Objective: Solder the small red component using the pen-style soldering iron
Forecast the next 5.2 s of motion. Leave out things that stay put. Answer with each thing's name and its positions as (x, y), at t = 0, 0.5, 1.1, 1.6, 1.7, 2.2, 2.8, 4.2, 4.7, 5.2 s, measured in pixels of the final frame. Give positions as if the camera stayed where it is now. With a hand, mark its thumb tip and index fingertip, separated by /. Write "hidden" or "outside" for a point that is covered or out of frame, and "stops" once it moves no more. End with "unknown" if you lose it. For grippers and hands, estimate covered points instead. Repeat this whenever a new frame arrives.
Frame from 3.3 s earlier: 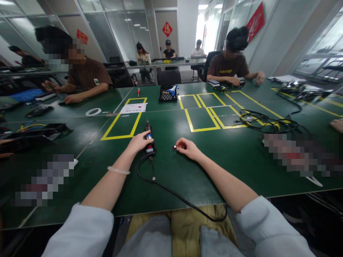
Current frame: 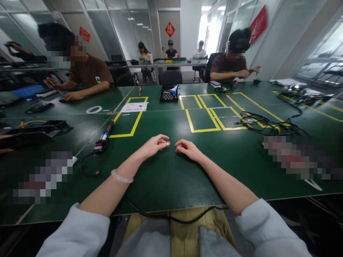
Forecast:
black and blue corded pen-style soldering iron: (105, 135) (105, 135) (105, 135) (105, 135) (105, 135) (122, 135) (138, 135) (171, 137) (136, 134) (119, 134)
small red component: (168, 143) (174, 149) (174, 147) (175, 148) (175, 148) (175, 149) (176, 148) (177, 148) (148, 147) (122, 146)
left hand: (168, 144)/(169, 140) (173, 146)/(175, 144) (174, 150)/(173, 146) (172, 146)/(172, 144) (168, 142)/(168, 140) unknown

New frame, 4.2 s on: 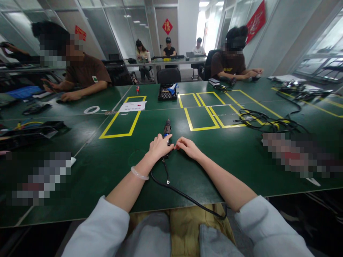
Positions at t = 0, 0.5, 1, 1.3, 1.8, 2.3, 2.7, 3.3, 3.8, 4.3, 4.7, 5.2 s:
black and blue corded pen-style soldering iron: (167, 136) (133, 134) (115, 134) (105, 134) (103, 138) (103, 138) (103, 138) (103, 138) (103, 138) (103, 138) (103, 138) (106, 135)
small red component: (175, 147) (145, 147) (118, 146) (103, 146) (150, 141) (173, 149) stops
left hand: (174, 145)/(171, 135) (137, 143)/(136, 134) unknown
right hand: (177, 143)/(177, 146) (178, 145)/(177, 149) (177, 146)/(176, 150) (176, 146)/(175, 150) (174, 147)/(174, 150) (174, 148)/(175, 147) (174, 147)/(175, 147) (173, 150)/(173, 147) stops

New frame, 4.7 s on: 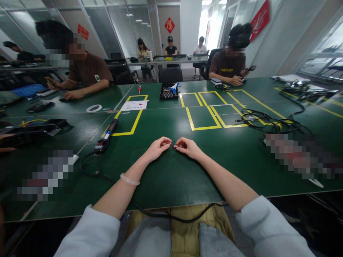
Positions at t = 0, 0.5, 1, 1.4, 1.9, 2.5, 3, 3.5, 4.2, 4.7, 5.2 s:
black and blue corded pen-style soldering iron: (107, 135) (109, 132) (119, 133) (158, 136) (172, 135) (172, 135) (169, 134) (138, 133) (101, 132) stops
left hand: (170, 145)/(171, 142) (112, 130)/(102, 132) (127, 135)/(119, 140) (162, 138)/(157, 142) (176, 137)/(168, 141) (181, 143)/(177, 139) (173, 148)/(173, 141) (141, 144)/(142, 139) (107, 142)/(102, 136) (132, 135)/(130, 136) (180, 142)/(180, 137)

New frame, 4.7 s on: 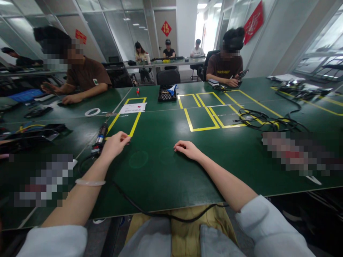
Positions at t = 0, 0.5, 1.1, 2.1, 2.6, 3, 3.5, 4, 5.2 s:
black and blue corded pen-style soldering iron: (100, 139) (100, 139) (100, 139) (100, 139) (100, 139) (104, 138) (141, 139) (169, 138) (159, 135)
left hand: (131, 138)/(129, 139) (179, 144)/(179, 139) (175, 148)/(173, 148) (174, 146)/(173, 145) (125, 131)/(124, 132) (106, 140)/(99, 143) (144, 140)/(136, 136) (172, 141)/(167, 131) (161, 150)/(161, 140)
right hand: (176, 148)/(175, 149) (176, 151)/(175, 148) (174, 149)/(175, 146) (176, 149)/(176, 146) (176, 149)/(177, 147) (176, 150)/(177, 148) (175, 151)/(176, 148) (177, 151)/(177, 150) (180, 141)/(177, 142)

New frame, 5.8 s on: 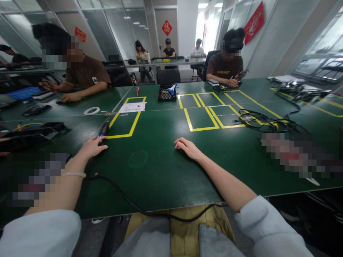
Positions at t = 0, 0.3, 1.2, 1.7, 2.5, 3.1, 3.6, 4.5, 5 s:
small red component: hidden (99, 145) (173, 149) stops
left hand: (106, 145)/(106, 138) (104, 145)/(98, 144) (170, 145)/(173, 141) (171, 148)/(172, 148) (172, 150)/(172, 149) (172, 151)/(172, 149) (173, 151)/(172, 148) (173, 150)/(172, 146) (167, 146)/(169, 141)
right hand: (178, 143)/(175, 144) (177, 144)/(174, 145) (175, 150)/(174, 148) stops

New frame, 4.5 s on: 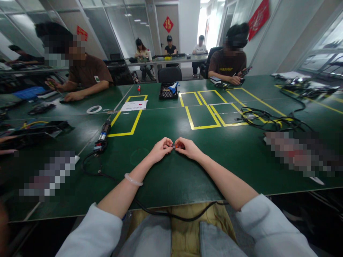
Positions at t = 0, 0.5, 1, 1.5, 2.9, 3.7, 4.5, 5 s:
black and blue corded pen-style soldering iron: (102, 136) (102, 136) (104, 134) hidden (173, 134) (173, 134) (117, 135) (103, 135)
left hand: (174, 148)/(173, 144) (168, 144)/(169, 139) (114, 139)/(105, 133) unknown
right hand: (176, 150)/(175, 146) (177, 148)/(176, 145) (177, 148)/(176, 146) (176, 148)/(176, 145) (178, 149)/(178, 146) (182, 136)/(180, 142) (180, 139)/(178, 146) (179, 140)/(178, 146)

